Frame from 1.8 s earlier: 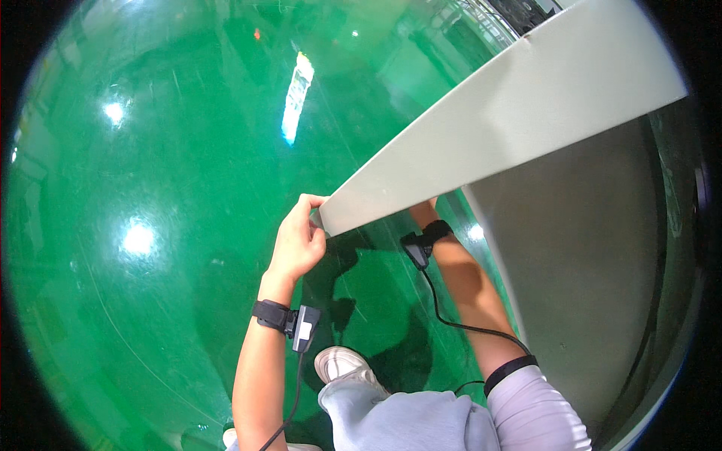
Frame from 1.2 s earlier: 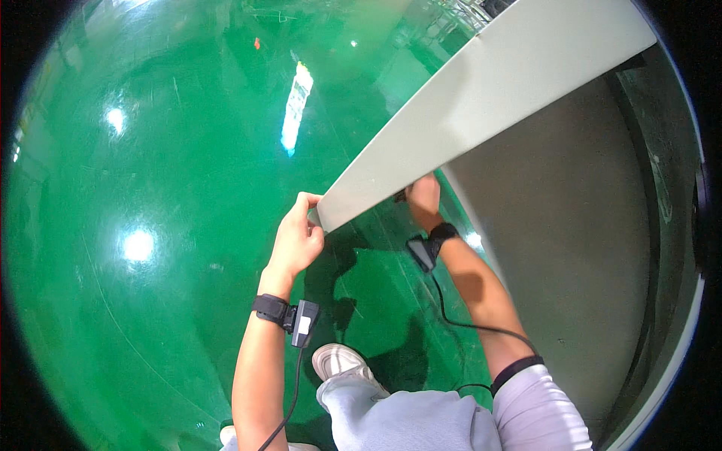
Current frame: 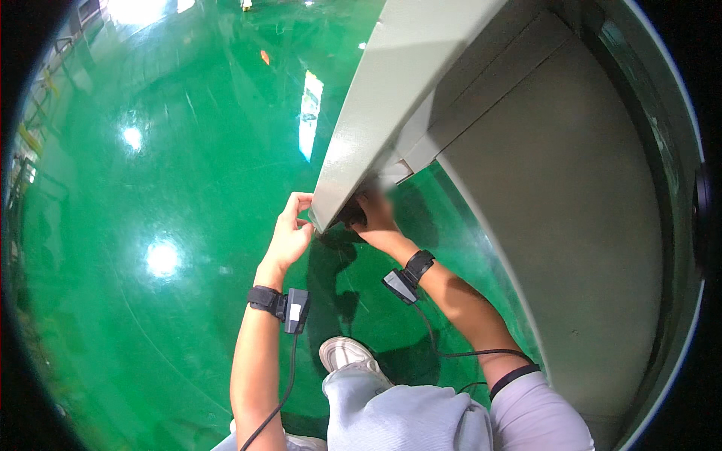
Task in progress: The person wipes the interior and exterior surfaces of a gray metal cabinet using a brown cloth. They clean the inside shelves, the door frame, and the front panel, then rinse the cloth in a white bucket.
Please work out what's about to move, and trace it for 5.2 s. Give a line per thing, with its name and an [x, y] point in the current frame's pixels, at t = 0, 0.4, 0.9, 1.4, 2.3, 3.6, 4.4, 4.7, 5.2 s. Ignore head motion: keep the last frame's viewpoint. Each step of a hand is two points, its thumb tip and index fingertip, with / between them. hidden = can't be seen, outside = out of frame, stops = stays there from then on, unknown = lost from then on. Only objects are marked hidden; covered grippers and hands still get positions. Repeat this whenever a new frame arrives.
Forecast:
brown cloth: [352, 214] [342, 231] [343, 210] [345, 194] [357, 223] [362, 230] [447, 147] [355, 232] [380, 222]
left hand: [307, 226]/[316, 199] [310, 222]/[315, 194] [314, 221]/[322, 192] [318, 224]/[323, 195] [329, 231]/[331, 195] [333, 232]/[338, 198] [336, 232]/[347, 201] [296, 270]/[305, 251] [304, 252]/[314, 235]
right hand: [351, 215]/[355, 192] [333, 221]/[325, 205] [345, 218]/[332, 210] [347, 203]/[346, 193] [355, 211]/[349, 204] [370, 234]/[368, 228] [443, 173]/[451, 115] [372, 242]/[356, 208] [399, 231]/[384, 196]

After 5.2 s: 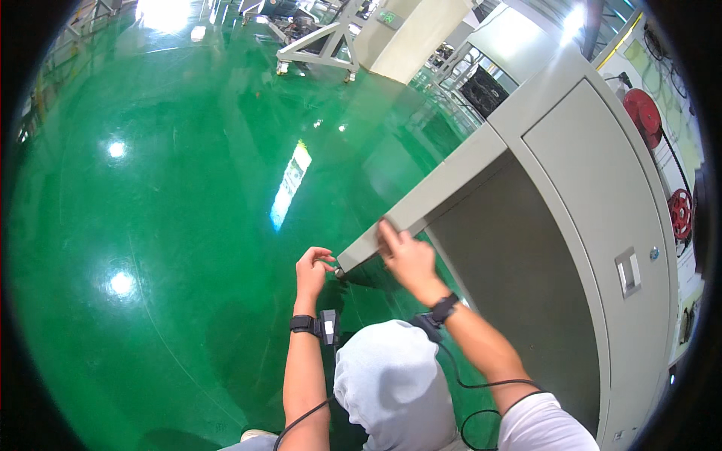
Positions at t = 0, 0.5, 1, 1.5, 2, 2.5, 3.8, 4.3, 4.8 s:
brown cloth: [382, 235] [461, 137] [476, 112] hidden hidden hidden [376, 247] [371, 249] [351, 267]
left hand: [315, 266]/[325, 254] [292, 266]/[302, 257] [279, 264]/[288, 257] [276, 264]/[284, 256] [283, 274]/[290, 265] [274, 283]/[282, 276] [303, 287]/[309, 280] stops
right hand: [393, 242]/[388, 217] [464, 145]/[462, 115] [466, 136]/[469, 110] [429, 180]/[425, 158] [345, 251]/[343, 230] [374, 231]/[370, 210] [375, 230]/[376, 231] [366, 238]/[366, 239] [348, 245]/[348, 235]

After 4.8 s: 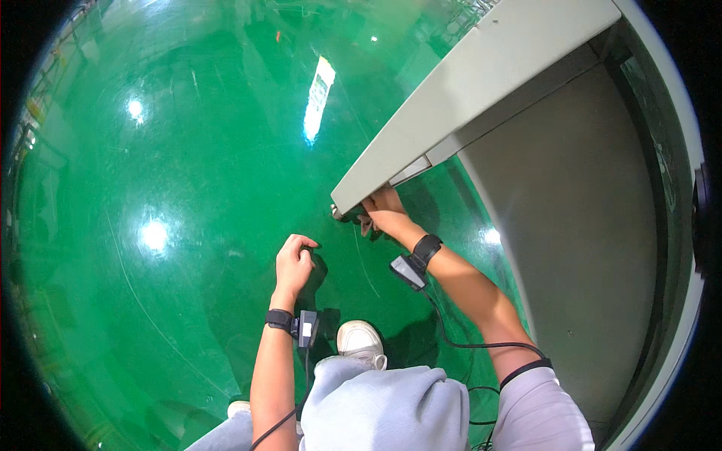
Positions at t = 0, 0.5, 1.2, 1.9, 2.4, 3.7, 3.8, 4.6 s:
brown cloth: [367, 222] [376, 208] [354, 218] [466, 278] [503, 308] [594, 208] [591, 215] [586, 224]
left hand: [301, 252]/[312, 246] [304, 250]/[314, 246] [299, 251]/[307, 250] [309, 215]/[313, 216] [304, 210]/[307, 212] [293, 201]/[293, 203] stops
right hand: [362, 192]/[363, 176] [370, 182]/[370, 168] [340, 195]/[340, 185] [457, 258]/[463, 267] [502, 309]/[507, 312] [563, 207]/[582, 187] [561, 211]/[581, 189] [554, 213]/[569, 194]

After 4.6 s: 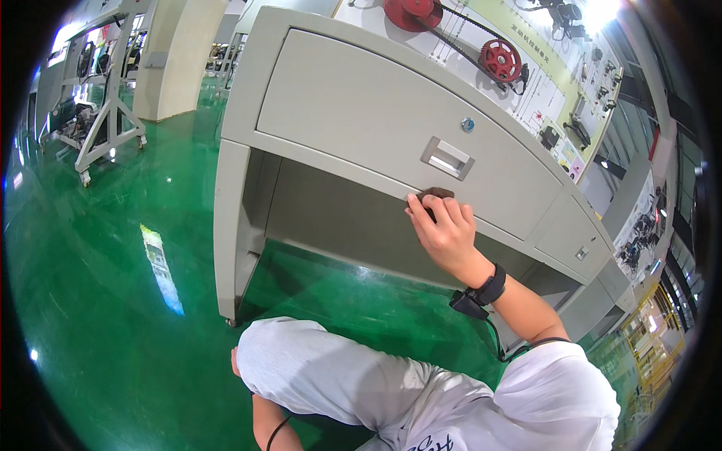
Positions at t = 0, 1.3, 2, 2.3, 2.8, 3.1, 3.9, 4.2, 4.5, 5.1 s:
brown cloth: [433, 200] [494, 226] [382, 228] [522, 204] [413, 218] [516, 197] [512, 187] [504, 193] [538, 151] [554, 156]
left hand: [245, 354]/[245, 356] [255, 340]/[253, 345] [255, 338]/[254, 344] [253, 337]/[253, 344] [256, 342]/[257, 348] [246, 345]/[247, 350] [241, 348]/[243, 350] unknown
right hand: [414, 211]/[414, 197] [492, 239]/[484, 232] [388, 253]/[386, 241] [524, 206]/[525, 190] [414, 206]/[407, 187] [515, 190]/[514, 173] [501, 202]/[510, 181] [503, 210]/[496, 189] [535, 171]/[540, 151] [555, 161]/[559, 142]

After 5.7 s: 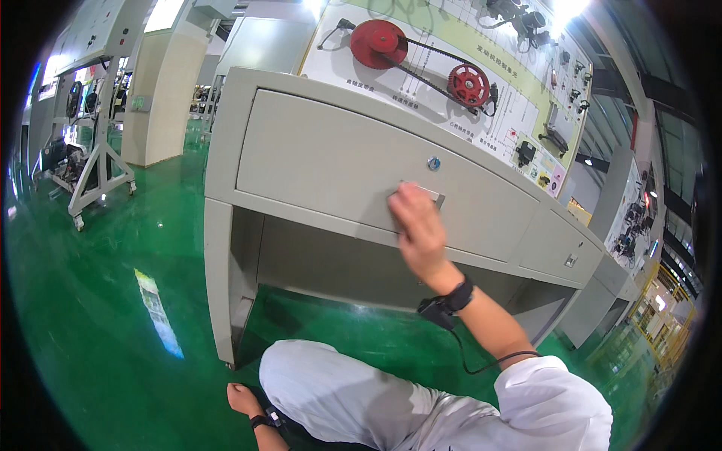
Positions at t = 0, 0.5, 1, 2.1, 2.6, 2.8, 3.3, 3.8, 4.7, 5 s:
brown cloth: [397, 209] [368, 202] [500, 236] [476, 224] [505, 223] [512, 223] [434, 240] [365, 273] [315, 228] [291, 204]
left hand: [235, 385]/[238, 388] [234, 269]/[212, 247] [245, 255]/[226, 238] [241, 271]/[216, 249] [271, 264]/[246, 243] [269, 267]/[244, 245] [249, 275]/[223, 253] [227, 286]/[201, 263] [211, 305]/[183, 280] [195, 307]/[168, 281]
right hand: [409, 219]/[400, 198] [358, 231]/[347, 219] [492, 245]/[494, 230] [480, 236]/[479, 224] [457, 274]/[444, 270] [514, 228]/[515, 212] [441, 247]/[433, 236] [398, 272]/[370, 274] [300, 319]/[264, 323] [314, 216]/[266, 197]

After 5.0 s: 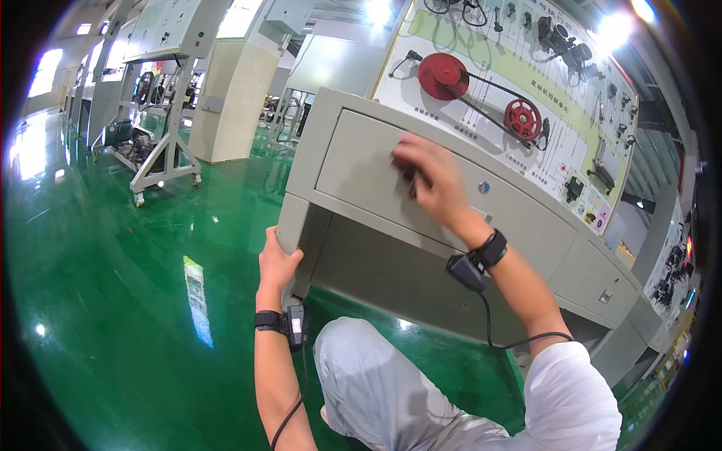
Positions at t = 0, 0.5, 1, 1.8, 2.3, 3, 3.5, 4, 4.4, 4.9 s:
brown cloth: [406, 169] [404, 188] [324, 98] [240, 176] [237, 188] [309, 173] [300, 127] [279, 189] [335, 272] [285, 286]
left hand: [298, 250]/[280, 228] [306, 247]/[285, 223] [297, 252]/[277, 229] [263, 262]/[246, 239] [249, 258]/[234, 234] [276, 263]/[257, 239] [275, 273]/[255, 247] [291, 266]/[273, 244] [314, 256]/[299, 231] [299, 295]/[285, 270]
right hand: [415, 180]/[398, 161] [429, 212]/[406, 194] [339, 115]/[325, 94] [266, 178]/[240, 177] [257, 178]/[230, 175] [323, 158]/[299, 150] [313, 139]/[291, 126] [288, 200]/[271, 194] [353, 274]/[335, 273] [299, 285]/[292, 284]

